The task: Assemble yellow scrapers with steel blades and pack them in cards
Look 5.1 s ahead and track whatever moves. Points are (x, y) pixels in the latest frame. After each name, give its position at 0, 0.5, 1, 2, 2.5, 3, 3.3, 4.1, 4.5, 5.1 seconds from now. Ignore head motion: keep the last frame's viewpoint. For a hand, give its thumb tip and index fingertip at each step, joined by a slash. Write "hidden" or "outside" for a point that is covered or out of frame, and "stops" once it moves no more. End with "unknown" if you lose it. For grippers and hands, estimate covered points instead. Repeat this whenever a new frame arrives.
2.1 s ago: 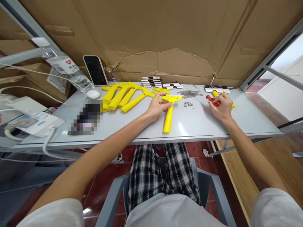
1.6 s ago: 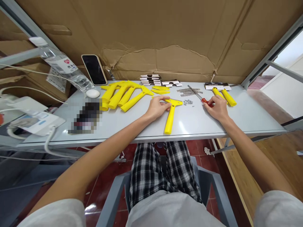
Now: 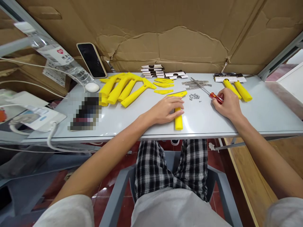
black and white packaging card: (175, 74) (175, 74) (175, 74) (175, 74) (175, 74) (175, 74) (177, 74) (172, 78) (173, 79) (178, 97)
left hand: (182, 111)/(184, 111) (160, 115)/(161, 109) (163, 118)/(160, 106) (161, 118)/(160, 106) (162, 109)/(158, 111) (167, 79)/(168, 77) (166, 77)/(167, 77) (161, 84)/(162, 84) (162, 91)/(164, 90) (160, 93)/(164, 88)
right hand: (214, 99)/(218, 97) (204, 106)/(205, 96) (190, 118)/(190, 106) (189, 118)/(189, 106) (190, 114)/(190, 110) (186, 86)/(184, 87) (187, 82)/(181, 82) (179, 76)/(181, 77) (176, 83)/(183, 87) (184, 99)/(187, 102)

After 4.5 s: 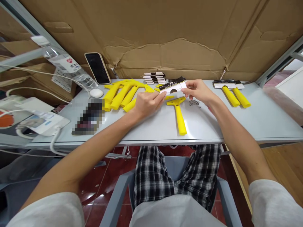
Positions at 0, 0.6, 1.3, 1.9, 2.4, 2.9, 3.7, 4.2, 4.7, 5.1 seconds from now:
yellow scraper with blade: (179, 115) (179, 115) (182, 117) (184, 115) (183, 116) (179, 111) (174, 103) (177, 110) (179, 118) (181, 121)
black and white packaging card: (173, 86) (177, 104) (186, 114) (189, 121) (196, 139) (190, 129) (181, 119) (178, 120) (179, 112) (182, 112)
left hand: (163, 97)/(164, 96) (161, 99)/(164, 94) (167, 103)/(174, 99) (172, 106)/(177, 105) (171, 105)/(175, 102) (168, 101)/(171, 99) (161, 94)/(165, 93) (165, 101)/(169, 99) (163, 103)/(170, 101) (178, 125)/(184, 122)
right hand: (176, 90)/(182, 93) (184, 106)/(187, 108) (196, 120)/(197, 122) (198, 134)/(203, 132) (209, 147)/(216, 145) (200, 141)/(205, 139) (189, 126)/(195, 126) (187, 125)/(193, 124) (187, 117)/(191, 113) (184, 122)/(193, 124)

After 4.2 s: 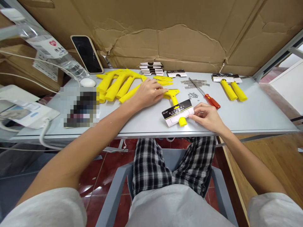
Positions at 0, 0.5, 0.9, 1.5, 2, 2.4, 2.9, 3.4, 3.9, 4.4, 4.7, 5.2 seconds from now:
yellow scraper with blade: (176, 103) (178, 110) (181, 113) (181, 111) (182, 111) (182, 110) (182, 110) (181, 111) (179, 110) (179, 110) (178, 109) (176, 110)
black and white packaging card: (178, 113) (178, 105) (182, 104) (178, 99) (179, 98) (177, 96) (178, 95) (176, 95) (177, 96) (177, 96) (177, 96) (171, 96)
left hand: (164, 93)/(167, 92) (162, 96)/(169, 94) (177, 118)/(183, 115) (173, 106)/(176, 104) (171, 102)/(170, 99) (171, 101)/(169, 98) (170, 102)/(174, 95) (164, 100)/(167, 89) (162, 114)/(159, 105) (162, 114)/(162, 105) (173, 126)/(179, 115) (178, 133)/(183, 128)
right hand: (186, 118)/(192, 117) (186, 110)/(190, 107) (183, 115)/(191, 118) (184, 124)/(178, 114) (182, 124)/(178, 114) (182, 125)/(178, 115) (180, 126)/(178, 115) (185, 118)/(181, 109) (188, 115)/(188, 103) (188, 113)/(184, 104) (188, 103)/(181, 98) (179, 100)/(176, 99)

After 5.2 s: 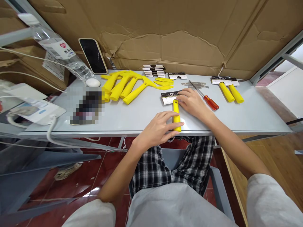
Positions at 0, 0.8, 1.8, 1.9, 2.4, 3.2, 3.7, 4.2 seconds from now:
yellow scraper with blade: (176, 110) (176, 110) (176, 110) (176, 110) (176, 110) (188, 114) (220, 113) (222, 87)
black and white packaging card: (172, 97) (173, 96) (173, 96) (173, 96) (173, 96) (177, 105) (209, 99) (216, 76)
left hand: (178, 132)/(183, 127) (171, 124)/(176, 112) (158, 113)/(158, 104) stops
right hand: (180, 101)/(177, 100) (183, 104)/(182, 95) (184, 117)/(188, 105) (184, 117)/(187, 105) (186, 110)/(187, 105) (186, 112)/(181, 109) (214, 110)/(210, 103) (218, 83)/(219, 78)

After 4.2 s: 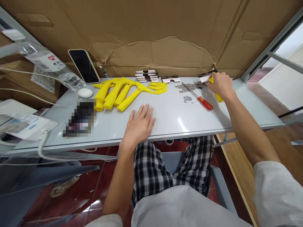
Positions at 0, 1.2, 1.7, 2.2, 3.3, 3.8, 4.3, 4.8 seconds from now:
yellow scraper handle: (132, 97) (132, 97) (132, 97) (132, 97) (132, 97) (132, 97) (138, 99) (142, 112)
left hand: (153, 118)/(152, 108) (153, 118)/(151, 109) (153, 118)/(153, 109) (148, 115)/(148, 108) (150, 115)/(147, 106) (147, 112)/(145, 104) (141, 108)/(146, 106) (145, 122)/(148, 118)

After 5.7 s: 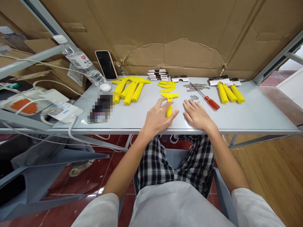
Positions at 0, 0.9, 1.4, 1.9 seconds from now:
red-handled screwdriver: (206, 98) (206, 98) (206, 97) (214, 95)
left hand: (175, 110)/(172, 104) (155, 110)/(153, 104) stops
right hand: (184, 113)/(182, 104) (187, 111)/(185, 106) (210, 99)/(209, 98) (218, 98)/(215, 96)

